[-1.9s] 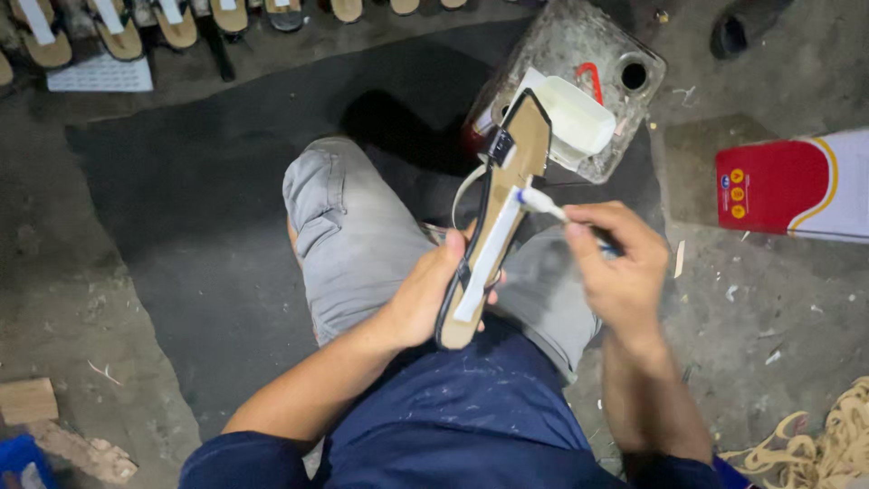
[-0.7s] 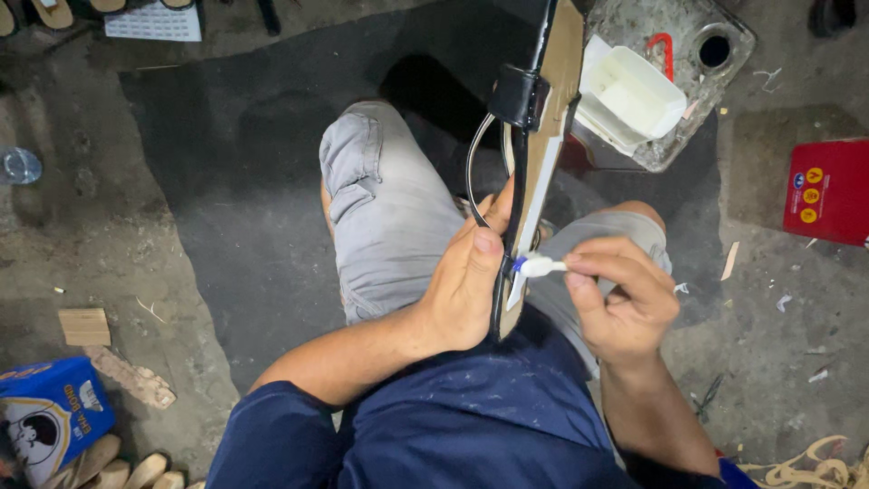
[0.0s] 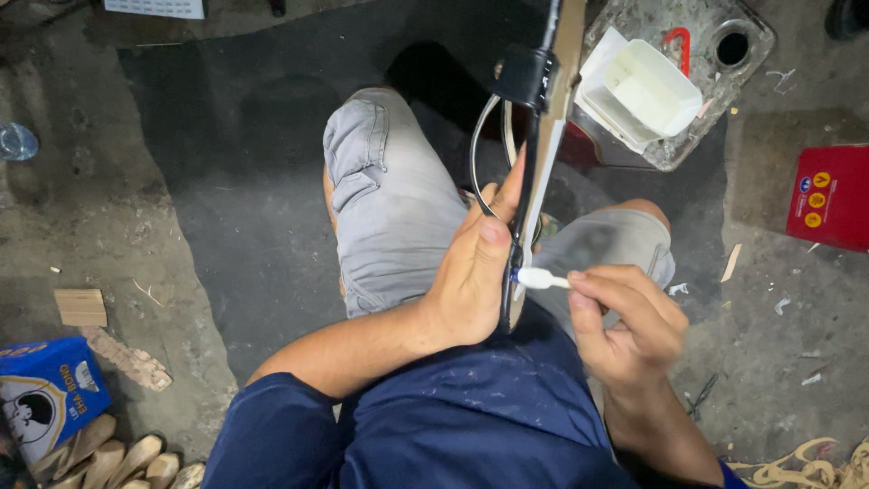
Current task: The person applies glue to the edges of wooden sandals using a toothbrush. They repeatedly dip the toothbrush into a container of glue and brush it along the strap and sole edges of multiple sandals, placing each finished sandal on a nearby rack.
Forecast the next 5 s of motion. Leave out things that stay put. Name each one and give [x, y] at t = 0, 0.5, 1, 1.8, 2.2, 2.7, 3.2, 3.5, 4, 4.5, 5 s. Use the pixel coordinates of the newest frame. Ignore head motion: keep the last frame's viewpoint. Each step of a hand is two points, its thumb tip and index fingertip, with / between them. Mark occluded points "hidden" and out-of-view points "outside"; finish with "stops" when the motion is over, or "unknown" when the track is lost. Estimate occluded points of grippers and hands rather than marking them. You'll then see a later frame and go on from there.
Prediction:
white and blue toothbrush: [570, 284] [582, 273] [579, 283] [653, 283] [701, 259] [711, 120] [618, 243] [587, 246] [583, 273] [589, 259] [622, 235]
tan sandal with black straps: [540, 156] [557, 169] [549, 172] [581, 188] [589, 193] [537, 188] [550, 177] [557, 186] [549, 187] [564, 217] [568, 213]
left hand: [493, 227]/[524, 154] [505, 242]/[541, 167] [495, 232]/[535, 162] [554, 233]/[544, 191] [579, 224]/[570, 193] [540, 222]/[512, 194] [525, 220]/[513, 229] [539, 220]/[528, 244] [536, 224]/[528, 220] [548, 258]/[542, 210] [557, 264]/[548, 156]
right hand: [577, 285]/[582, 276] [592, 275]/[596, 266] [576, 284]/[585, 278] [609, 237]/[643, 233] [637, 237]/[663, 221] [689, 117]/[692, 104] [625, 250]/[623, 231] [590, 254]/[594, 241] [581, 276]/[586, 268] [591, 264]/[600, 253] [622, 245]/[629, 235]

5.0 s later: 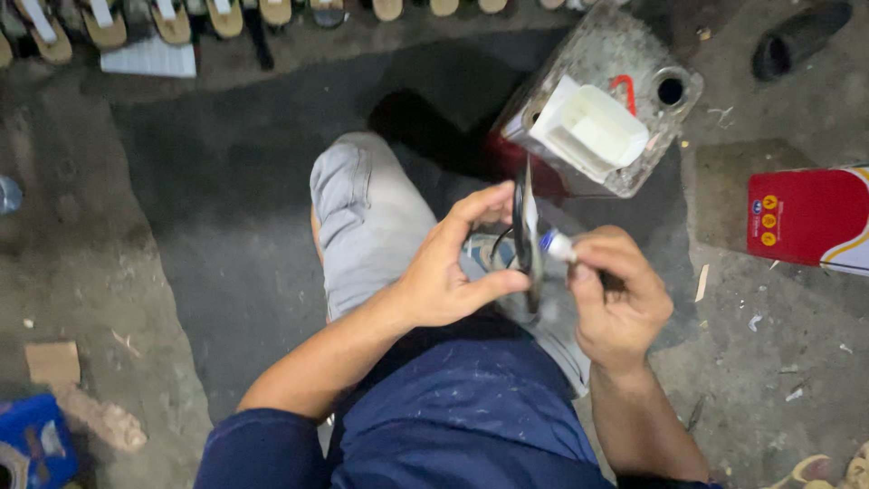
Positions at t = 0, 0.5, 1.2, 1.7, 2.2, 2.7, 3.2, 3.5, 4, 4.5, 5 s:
white and blue toothbrush: [577, 255] [610, 197] [593, 232] [587, 240] [590, 236] [657, 160] [685, 200] [582, 253] [563, 249] [565, 249] [555, 278]
tan sandal with black straps: [527, 238] [518, 265] [512, 284] [502, 285] [506, 282] [475, 268] [472, 266] [500, 276] [507, 283] stops
left hand: [522, 285]/[504, 189] [502, 256]/[534, 190] [503, 266]/[537, 202] [496, 264]/[532, 200] [492, 262]/[530, 201] [453, 214]/[477, 192] [454, 211]/[478, 186] [485, 220]/[511, 192] [492, 230]/[516, 197] [492, 235]/[514, 202] [493, 236]/[513, 193]
right hand: [579, 264]/[583, 254] [610, 207]/[620, 193] [599, 237]/[606, 226] [595, 244]/[605, 232] [602, 237]/[606, 223] [649, 158]/[648, 146] [663, 190]/[665, 180] [586, 259]/[584, 244] [571, 258]/[570, 246] [575, 258]/[575, 246] [566, 278]/[569, 268]

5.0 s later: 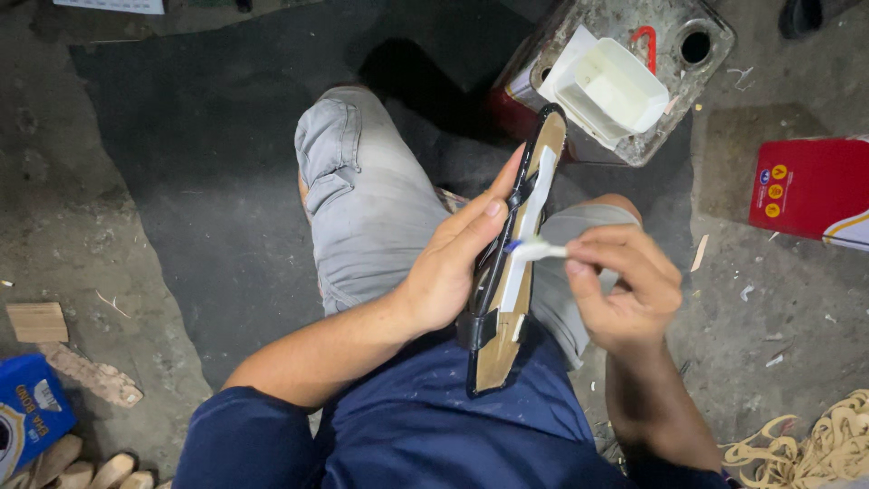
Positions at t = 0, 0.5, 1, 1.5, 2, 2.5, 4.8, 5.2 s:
white and blue toothbrush: [565, 251] [556, 259] [554, 287] [542, 301] [530, 313] [587, 174] [652, 213] [657, 209]
tan sandal with black straps: [515, 254] [517, 244] [516, 236] [508, 220] [499, 222] [491, 152] hidden hidden
left hand: [501, 206]/[524, 155] [499, 202]/[523, 145] [497, 201]/[520, 150] [490, 187]/[505, 135] [474, 177]/[495, 128] [415, 142]/[445, 89] unknown
right hand: [577, 251]/[581, 242] [559, 260]/[564, 251] [559, 283]/[563, 274] [548, 302]/[550, 292] [541, 309]/[539, 297] [583, 207]/[550, 187] [623, 182]/[637, 189] unknown

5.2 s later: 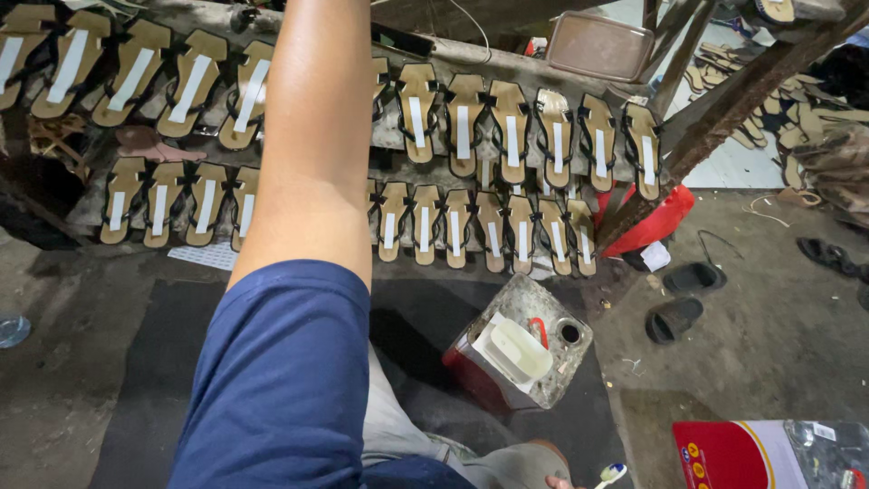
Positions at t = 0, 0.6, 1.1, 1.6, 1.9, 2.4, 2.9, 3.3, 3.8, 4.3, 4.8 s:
white and blue toothbrush: [593, 488] [595, 475] [567, 353] [484, 370] [519, 341] [487, 333] [471, 391] [451, 367] [496, 375] [542, 412] [558, 361]
tan sandal with black straps: hidden hidden hidden hidden hidden hidden hidden hidden [436, 343] [437, 397] [416, 390]

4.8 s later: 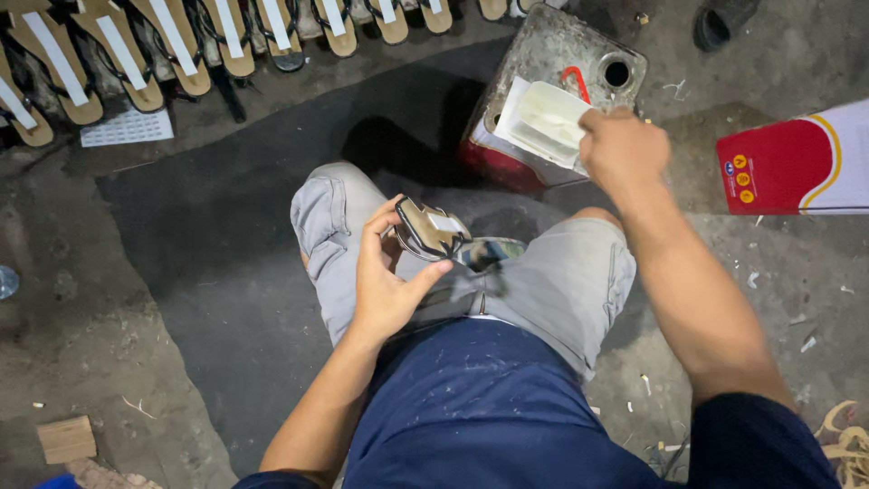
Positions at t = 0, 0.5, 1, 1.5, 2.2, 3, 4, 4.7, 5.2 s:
white and blue toothbrush: [597, 132] [531, 255] [520, 265] [517, 276] [529, 283] [520, 287] [525, 284] [636, 310] [595, 161]
tan sandal with black straps: [432, 231] [469, 223] [473, 239] [479, 248] [483, 274] [485, 283] [496, 330] [496, 350] [451, 308]
left hand: [448, 265]/[402, 215] [473, 279]/[446, 239] [480, 300]/[461, 265] [481, 310]/[461, 275] [482, 331]/[456, 262] [484, 341]/[460, 248] [475, 354]/[475, 247] [445, 304]/[471, 249] [417, 246]/[439, 234]
right hand: [590, 133]/[586, 121] [538, 261]/[537, 246] [521, 265]/[524, 254] [521, 281]/[524, 271] [526, 285]/[528, 275] [521, 291]/[525, 280] [530, 283]/[531, 272] [602, 301]/[593, 285] [577, 158]/[576, 150]

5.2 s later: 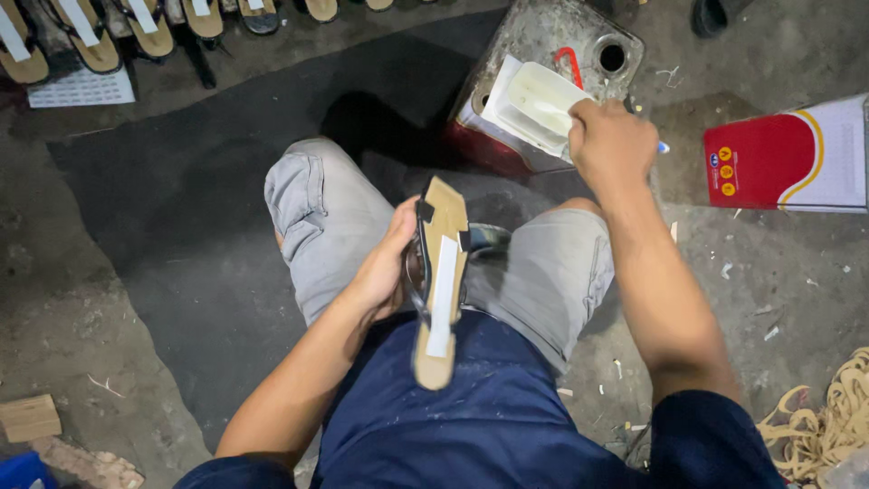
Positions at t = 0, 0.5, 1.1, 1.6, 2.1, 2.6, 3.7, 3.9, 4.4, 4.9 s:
white and blue toothbrush: [597, 129] [547, 200] [515, 240] [510, 254] [506, 250] [515, 208] [592, 127] [593, 117] [542, 198] [513, 205]
tan sandal with black straps: [440, 281] [470, 280] [475, 295] [473, 287] [472, 286] [484, 310] [416, 187] [413, 202] [462, 196] [467, 208]
left hand: [406, 215]/[430, 203] [429, 230]/[438, 188] [447, 250]/[457, 196] [438, 244]/[438, 185] [434, 246]/[432, 186] [432, 256]/[447, 197] [380, 207]/[433, 210] [379, 209]/[432, 224] [413, 206]/[471, 234] [423, 233]/[464, 194]
right hand: [579, 125]/[579, 116] [550, 205]/[550, 195] [522, 238]/[522, 229] [516, 253]/[517, 242] [507, 254]/[511, 243] [519, 230]/[520, 220] [577, 134]/[581, 123] [571, 113]/[571, 102] [545, 202]/[543, 185] [515, 208]/[517, 195]

